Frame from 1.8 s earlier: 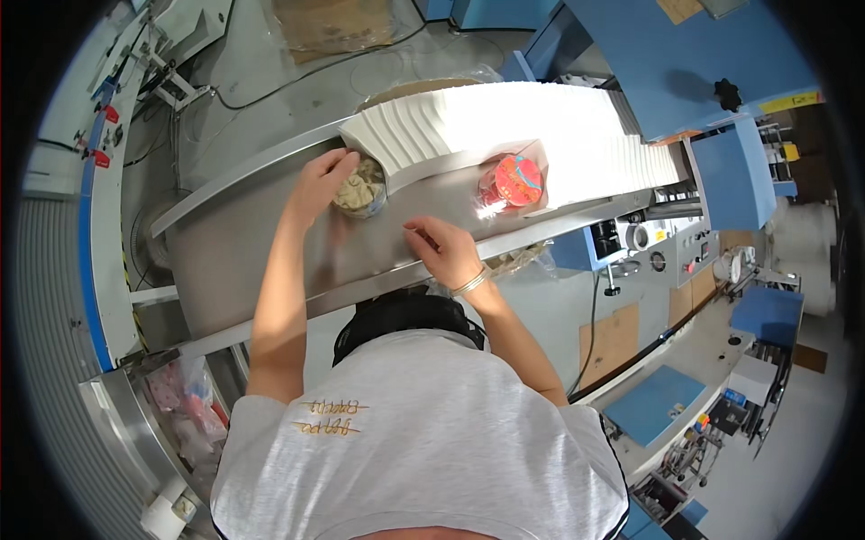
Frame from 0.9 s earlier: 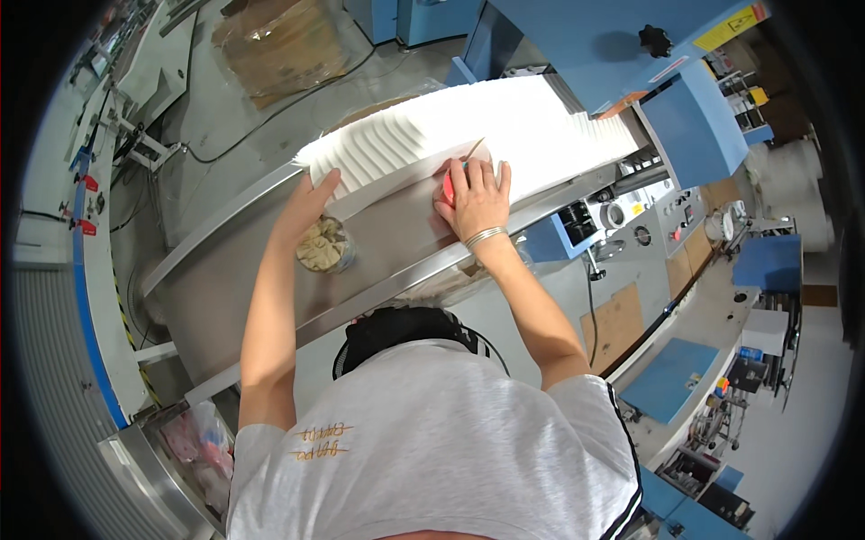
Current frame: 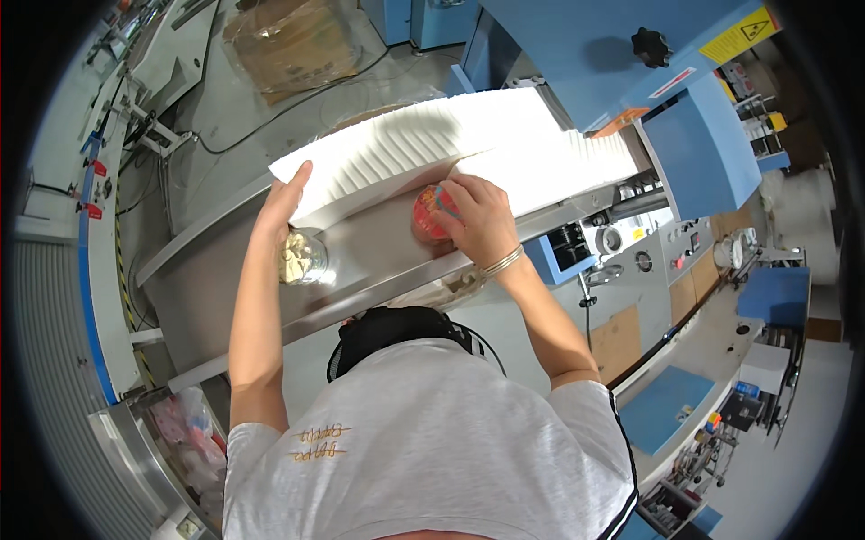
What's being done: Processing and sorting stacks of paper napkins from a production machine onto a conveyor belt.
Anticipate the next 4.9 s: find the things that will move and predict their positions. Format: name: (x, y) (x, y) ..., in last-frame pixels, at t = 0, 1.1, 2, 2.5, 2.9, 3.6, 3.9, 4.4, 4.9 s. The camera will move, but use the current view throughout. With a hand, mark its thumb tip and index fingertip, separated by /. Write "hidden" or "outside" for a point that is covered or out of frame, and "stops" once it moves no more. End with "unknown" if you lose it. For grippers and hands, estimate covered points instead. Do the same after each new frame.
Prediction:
long stack of white napkins: (395, 148) (397, 152) (407, 131) (378, 109) (358, 94) (277, 188) (273, 193) (254, 204) (257, 206)
left hand: (310, 162)/(293, 170) (303, 163)/(285, 163) (282, 154)/(292, 159) (273, 135)/(288, 140) (261, 132)/(271, 138) (250, 138)/(262, 141) (248, 140)/(257, 143) (225, 145)/(236, 149) (227, 148)/(235, 150)
right hand: (440, 214)/(446, 183) (408, 251)/(406, 232) (388, 292)/(395, 274) (361, 269)/(382, 256) (349, 273)/(376, 249) (521, 282)/(533, 279) (538, 257)/(546, 249) (526, 267)/(537, 260) (521, 267)/(532, 262)

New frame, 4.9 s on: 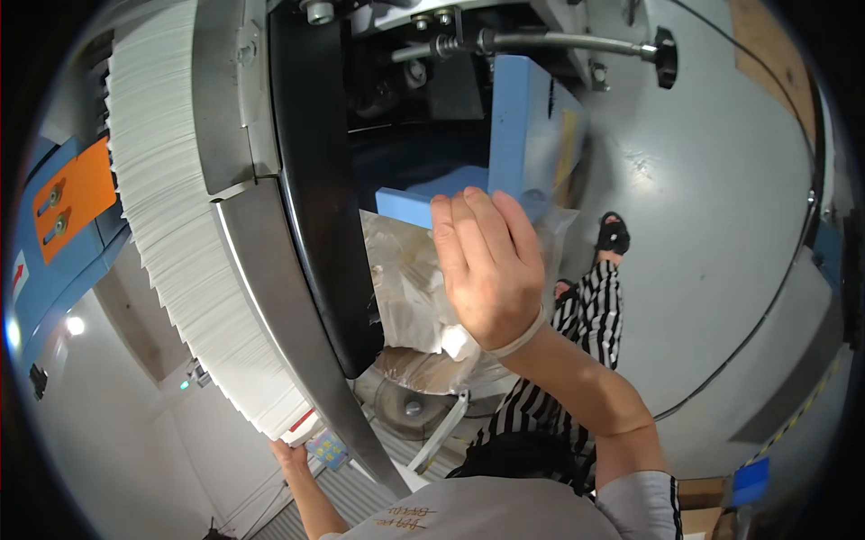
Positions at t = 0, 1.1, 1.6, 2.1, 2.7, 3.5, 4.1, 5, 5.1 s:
clear jar with pale contents: (326, 450) (326, 450) (326, 450) (342, 438) (344, 460) stops
long stack of white napkins: (300, 432) (273, 323) (266, 334) (272, 344) (286, 320) (291, 305) (295, 320) (278, 341) (277, 341)
blue machine door: (527, 142) (422, 236) stops
left hand: (266, 420)/(274, 407) (302, 396)/(303, 380) (306, 383)/(302, 374) (305, 394)/(305, 386) (309, 397)/(314, 384) (310, 406)/(316, 391) (309, 406)/(314, 390) (304, 414)/(314, 393) (302, 416)/(315, 393)
right hand: (457, 230)/(451, 204) (585, 370)/(581, 358) (359, 470)/(319, 461) (360, 444)/(331, 443) (373, 464)/(338, 462) (383, 451)/(365, 447) (384, 450)/(367, 446) (327, 423)/(283, 407) (317, 433)/(279, 418)

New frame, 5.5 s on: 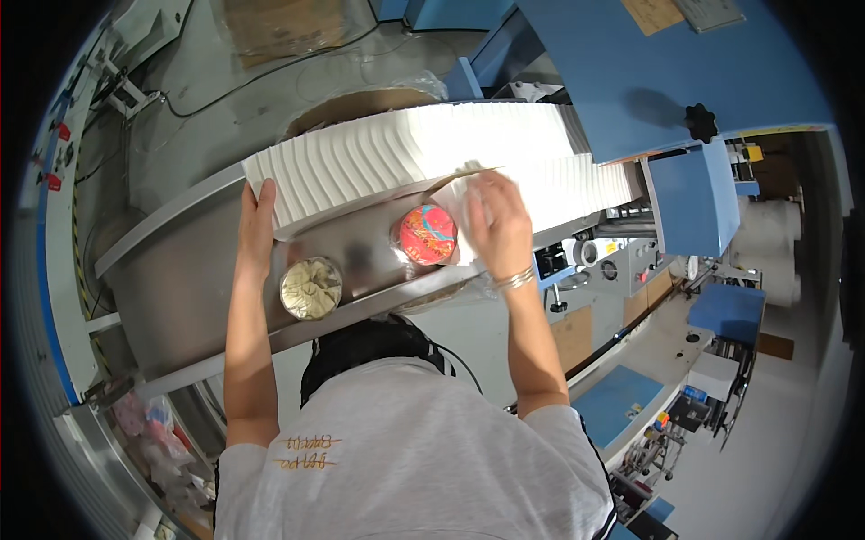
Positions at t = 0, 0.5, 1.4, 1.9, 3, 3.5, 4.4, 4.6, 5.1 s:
clear jar with pale contents: (311, 288) (311, 288) (311, 288) (311, 288) (311, 288) (311, 288) (458, 130) (467, 141) (451, 167)
long stack of white napkins: (385, 157) (392, 154) (390, 154) (390, 154) (248, 199) (244, 218) (270, 210) (267, 213) (247, 228)
left hand: (268, 180)/(264, 172) (268, 178)/(268, 172) (267, 177)/(267, 173) (270, 175)/(267, 172) (163, 231)/(167, 216) (165, 247)/(162, 219) (162, 251)/(158, 226) (160, 253)/(158, 230) (152, 247)/(156, 230)
right hand: (475, 196)/(476, 178) (530, 118)/(533, 118) (532, 116)/(530, 114) (521, 121)/(523, 119) (334, 146)/(373, 144) (353, 173)/(394, 177) (441, 136)/(491, 100) (465, 138)/(493, 111) (357, 171)/(399, 178)

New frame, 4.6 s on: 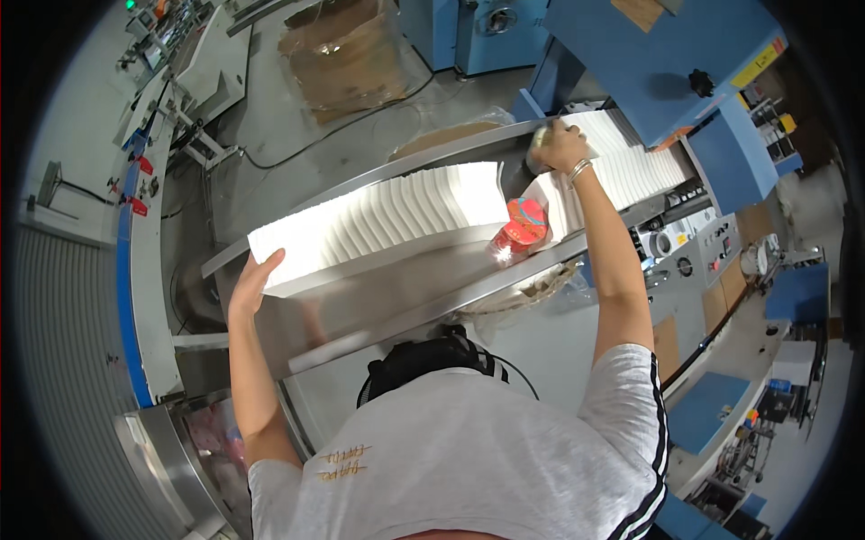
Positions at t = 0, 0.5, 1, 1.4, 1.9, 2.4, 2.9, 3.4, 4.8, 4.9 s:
long stack of white napkins: (381, 223) (368, 229) (321, 275) (323, 284) (329, 291) (298, 279) (172, 414) (189, 487) (170, 487) (170, 489)
left hand: (280, 251)/(273, 239) (273, 244)/(270, 240) (248, 293)/(242, 280) (241, 311)/(239, 303) (269, 313)/(265, 296) (243, 323)/(224, 310) (178, 465)/(169, 454) (199, 525)/(212, 519) (164, 443)/(153, 442) (165, 443)/(155, 441)
right hand: (539, 148)/(555, 123) (464, 175)/(494, 183) (403, 228)/(427, 225) (435, 210)/(420, 225) (396, 270)/(393, 244) (385, 235)/(386, 204) (174, 353)/(169, 325) (177, 437)/(167, 447) (156, 426)/(152, 430) (158, 427)/(155, 433)

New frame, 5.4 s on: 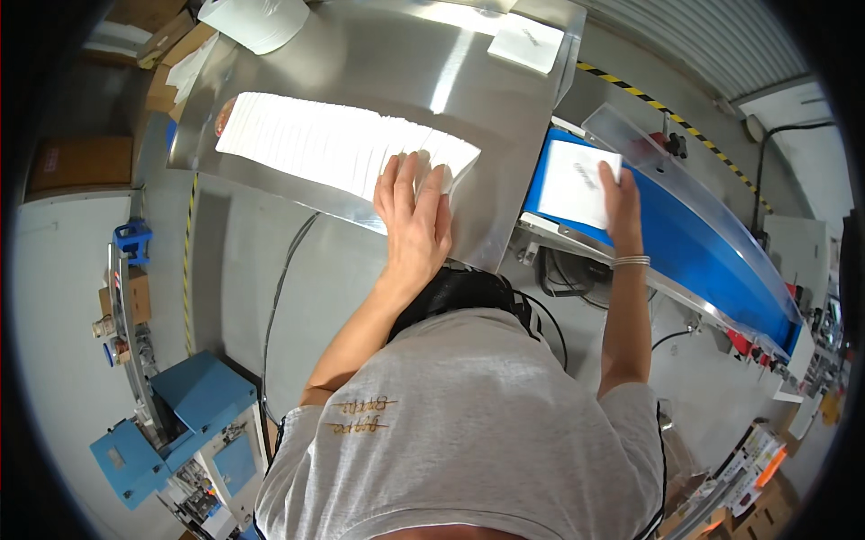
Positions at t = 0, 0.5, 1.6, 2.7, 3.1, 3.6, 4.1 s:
long stack of white napkins: (341, 147) (337, 146) (328, 145) (321, 146) (323, 140) (312, 142) (313, 140)
small white napkin bundle: (578, 184) (679, 236) (679, 236) hidden hidden hidden hidden
small white napkin bundle: hidden (483, 179) (775, 328) (775, 328) (775, 328) hidden hidden
small white napkin bundle: hidden hidden (518, 180) (727, 294) stops
small white napkin bundle: hidden hidden hidden (440, 173) (548, 184) (656, 222) (656, 222)
small white napkin bundle: hidden hidden hidden hidden hidden (357, 177) (561, 181)
left hand: (440, 199)/(444, 170) (437, 203)/(448, 181) (416, 193)/(416, 162) (422, 196)/(422, 179) (410, 189)/(411, 163) (410, 189)/(418, 170) (400, 186)/(398, 158)
right hand: (603, 165)/(602, 174) (489, 190)/(487, 151) (557, 160)/(556, 159) (475, 189)/(474, 145) (582, 173)/(579, 177) (505, 185)/(512, 143) (608, 173)/(609, 178)

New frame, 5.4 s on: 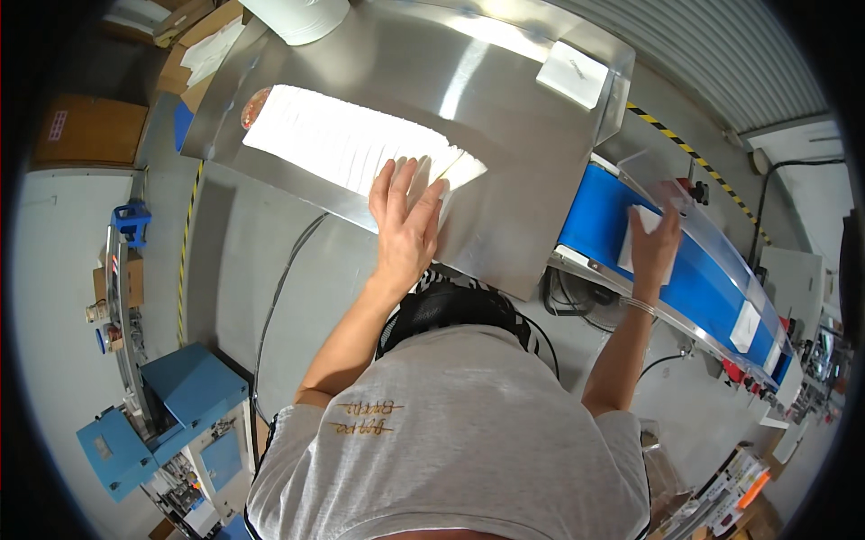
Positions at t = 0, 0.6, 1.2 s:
small white napkin bundle: (643, 243) (728, 291) (728, 291)
small white napkin bundle: (464, 171) (464, 192) (628, 228)
right hand: (629, 211)/(655, 199) (475, 197)/(472, 170) (648, 224)/(668, 223)

